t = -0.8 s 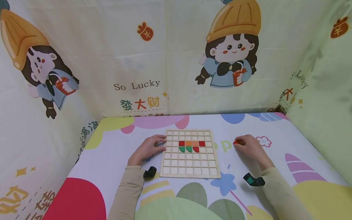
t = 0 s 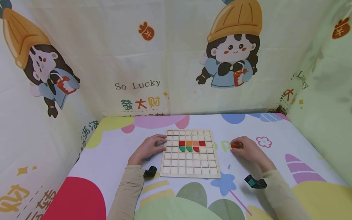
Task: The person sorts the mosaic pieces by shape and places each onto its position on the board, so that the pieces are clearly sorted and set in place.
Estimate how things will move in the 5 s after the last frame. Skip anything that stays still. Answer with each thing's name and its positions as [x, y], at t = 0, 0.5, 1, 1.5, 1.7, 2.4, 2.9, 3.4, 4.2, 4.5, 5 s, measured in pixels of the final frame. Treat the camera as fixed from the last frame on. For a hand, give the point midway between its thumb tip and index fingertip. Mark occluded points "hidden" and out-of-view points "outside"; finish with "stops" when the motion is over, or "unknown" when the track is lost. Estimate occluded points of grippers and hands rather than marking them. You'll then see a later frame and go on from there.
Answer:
red quarter-circle mosaic piece: [234, 146] [233, 146] [233, 146] [232, 146] [232, 146] [228, 143] [216, 146] [210, 147] [204, 148] stops
right hand: [232, 148] [233, 148] [233, 148] [233, 148] [233, 148] [229, 145] [217, 148] [210, 148] [205, 150] stops

